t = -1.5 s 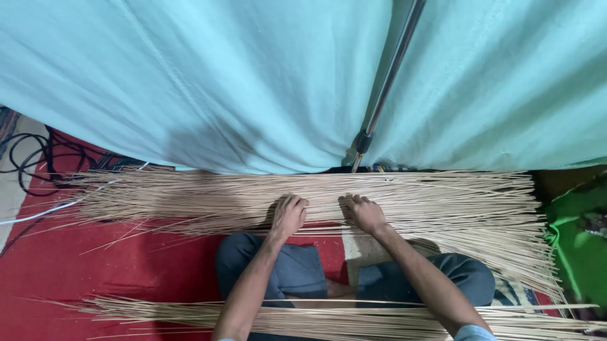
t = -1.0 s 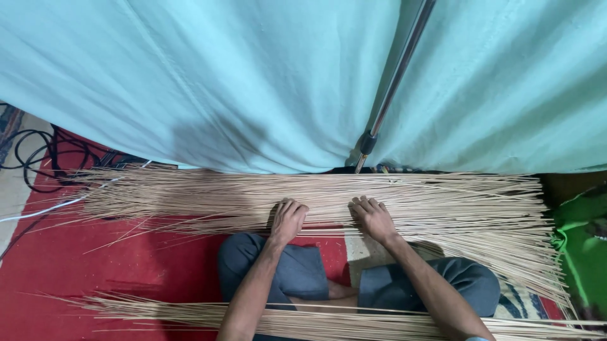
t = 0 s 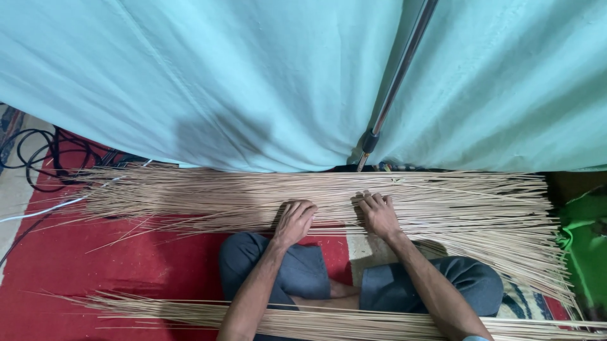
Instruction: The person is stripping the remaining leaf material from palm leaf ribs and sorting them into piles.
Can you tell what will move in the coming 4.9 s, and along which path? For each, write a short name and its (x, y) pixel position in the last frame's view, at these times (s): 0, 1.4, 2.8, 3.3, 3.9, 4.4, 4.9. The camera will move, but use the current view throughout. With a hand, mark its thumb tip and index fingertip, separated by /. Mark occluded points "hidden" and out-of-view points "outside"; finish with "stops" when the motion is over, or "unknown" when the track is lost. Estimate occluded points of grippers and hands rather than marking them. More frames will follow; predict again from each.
thin palm leaf rib: hidden (332, 243) (328, 246) (296, 254) (257, 252) (238, 260) (234, 257)
left hand: (313, 215)/(317, 208) (248, 240)/(250, 233) (283, 249)/(284, 244) (304, 252)/(309, 249) (314, 249)/(319, 247) (335, 255)/(339, 249) (325, 257)/(326, 244)
right hand: (366, 209)/(360, 206) (373, 248)/(370, 241) (388, 251)/(388, 244) (375, 259)/(374, 251) (376, 256)/(376, 249) (354, 263)/(352, 252) (368, 258)/(366, 248)

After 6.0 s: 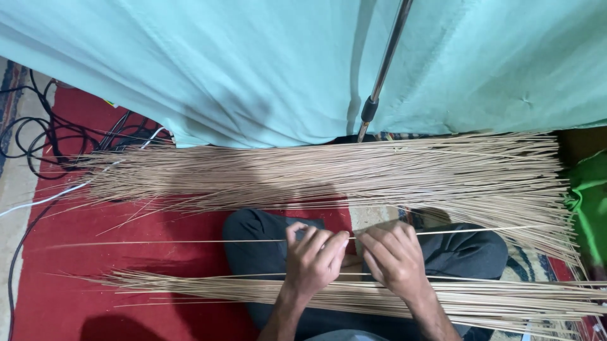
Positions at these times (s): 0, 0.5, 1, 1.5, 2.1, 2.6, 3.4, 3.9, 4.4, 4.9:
thin palm leaf rib: (294, 240) (337, 235) (349, 227) (367, 230) (379, 243) (375, 239) (383, 232) (387, 234) (368, 246) (354, 246)
left hand: (343, 237)/(346, 232) (324, 236)/(327, 232) (310, 232)/(313, 228) (315, 235)/(317, 230) (329, 242)/(331, 239) (299, 244)/(300, 239) (240, 239)/(240, 231) (237, 238)/(240, 232) (304, 249)/(308, 245) (316, 253)/(318, 246)
right hand: (362, 245)/(359, 235) (376, 239)/(377, 231) (397, 231)/(398, 222) (387, 233)/(389, 228) (362, 248)/(362, 240) (349, 246)/(347, 234) (339, 240)/(335, 229) (376, 241)/(371, 231) (367, 252)/(364, 244) (376, 250)/(374, 241)

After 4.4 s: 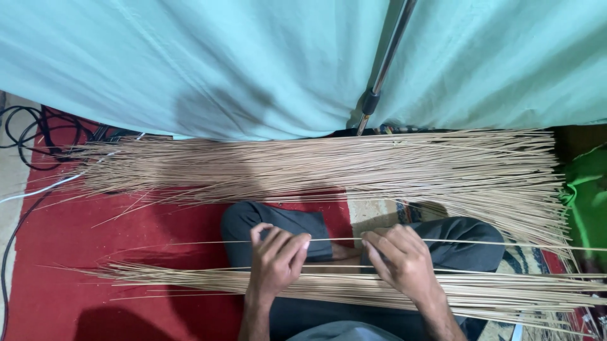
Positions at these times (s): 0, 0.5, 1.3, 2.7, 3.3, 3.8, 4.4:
thin palm leaf rib: (370, 239) (356, 238) (366, 252) hidden hidden hidden hidden
thin palm leaf rib: hidden hidden hidden hidden hidden (344, 146) (337, 166)
left hand: (305, 241)/(309, 237) (318, 245)/(320, 238) (276, 254)/(277, 250) (310, 168)/(306, 167) (301, 164)/(300, 154) (300, 159)/(297, 149) (269, 188)/(265, 168)
right hand: (368, 244)/(366, 236) (378, 242)/(375, 233) (475, 266)/(471, 258) (357, 166)/(358, 159) (385, 144)/(383, 142) (380, 143)/(378, 140) (448, 149)/(445, 148)

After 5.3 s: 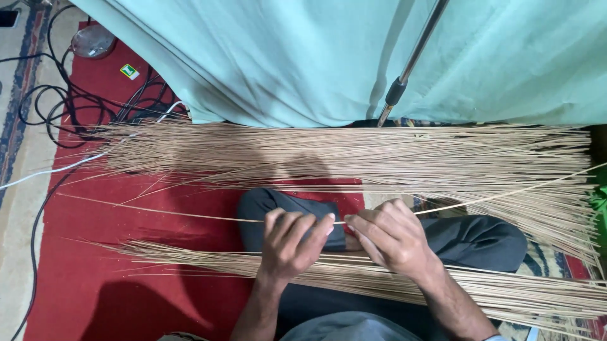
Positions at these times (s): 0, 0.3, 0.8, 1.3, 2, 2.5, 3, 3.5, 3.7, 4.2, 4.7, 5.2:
thin palm leaf rib: (341, 223) (343, 212) (345, 225) (335, 213) (295, 211) (256, 216) (239, 218) (257, 214) (263, 217) (300, 211) (332, 208) (354, 211)
left hand: (325, 224)/(333, 216) (270, 216)/(281, 210) (336, 224)/(345, 219) (325, 216)/(326, 204) (310, 211)/(315, 202) (302, 213)/(307, 210) (332, 215)/(339, 212) (301, 211)/(305, 205) (327, 214)/(330, 212) (310, 212)/(313, 207) (331, 215)/(330, 208) (344, 213)/(350, 211)
right hand: (355, 223)/(351, 222) (390, 214)/(385, 209) (367, 227)/(362, 225) (391, 215)/(386, 213) (393, 215)/(388, 213) (397, 212)/(393, 210) (366, 225)/(365, 215) (437, 200)/(430, 196) (397, 213)/(393, 209) (427, 203)/(421, 202) (404, 209)/(402, 206) (373, 211)/(368, 211)

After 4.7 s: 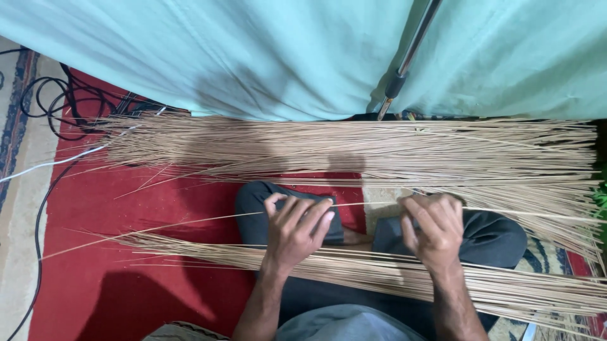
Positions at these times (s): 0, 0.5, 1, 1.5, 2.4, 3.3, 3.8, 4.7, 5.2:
thin palm leaf rib: (332, 205) (355, 208) (360, 197) (362, 184) (364, 183) (345, 197) (332, 198) (335, 198) (362, 234)
left hand: (331, 211)/(330, 204) (344, 209)/(350, 207) (320, 200)/(328, 197) (299, 196)/(305, 190) (245, 198)/(249, 192) (248, 201)/(253, 198) (280, 198)/(289, 196) (277, 201)/(282, 199) (280, 231)/(282, 226)
right hand: (405, 206)/(403, 203) (373, 208)/(369, 208) (392, 200)/(390, 197) (417, 183)/(413, 181) (381, 178)/(378, 179) (369, 199)/(365, 193) (374, 203)/(372, 199) (436, 206)/(432, 203) (503, 261)/(502, 251)

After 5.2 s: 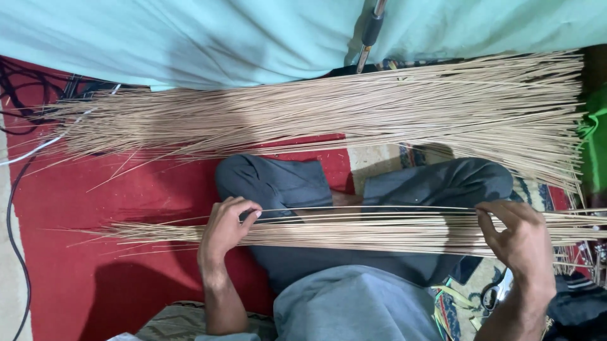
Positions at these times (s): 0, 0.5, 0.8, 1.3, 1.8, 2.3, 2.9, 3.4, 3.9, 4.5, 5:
thin palm leaf rib: hidden hidden hidden hidden hidden (346, 88) (333, 135) (324, 170) (322, 173) (324, 163) (319, 155)
left hand: (258, 215)/(259, 210) (264, 226)/(266, 219) (265, 226)/(264, 221) (301, 121)/(304, 111) (291, 125)/(293, 118) (268, 110)/(269, 106) (204, 160)/(225, 145) (270, 180)/(284, 171) (311, 177)/(318, 165) (309, 172)/(310, 156) (262, 168)/(265, 160)
right hand: (482, 216)/(481, 206) (493, 225)/(489, 216) (491, 216)/(487, 204) (366, 114)/(364, 105) (382, 105)/(382, 102) (424, 76)/(406, 78) (363, 136)/(361, 125) (331, 171)/(322, 172) (339, 171)/(331, 170) (365, 157)/(359, 158) (393, 143)/(387, 143)

